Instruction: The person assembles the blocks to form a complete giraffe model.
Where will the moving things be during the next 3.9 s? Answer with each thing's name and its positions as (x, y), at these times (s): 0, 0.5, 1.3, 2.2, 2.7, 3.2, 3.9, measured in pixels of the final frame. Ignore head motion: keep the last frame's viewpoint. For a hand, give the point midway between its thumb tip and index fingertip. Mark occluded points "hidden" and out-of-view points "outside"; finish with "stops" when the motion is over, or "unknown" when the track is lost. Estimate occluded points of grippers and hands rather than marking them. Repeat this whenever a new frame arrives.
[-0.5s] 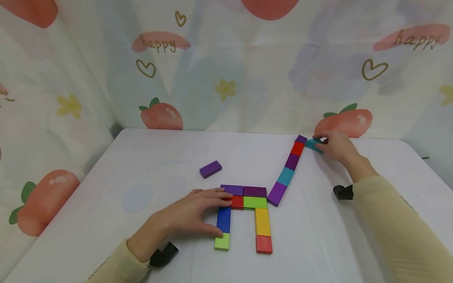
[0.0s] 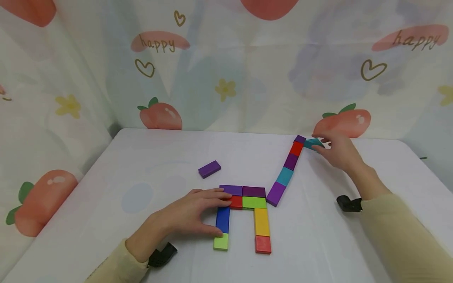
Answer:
purple rectangular block: (210, 169) (210, 169) (210, 169) (209, 171) (206, 188) (206, 195) (206, 195)
left hand: (236, 219) (233, 205) (220, 172) (219, 172) (214, 189) (214, 198) (215, 199)
right hand: (319, 143) (301, 162) (264, 209) (266, 215) stops

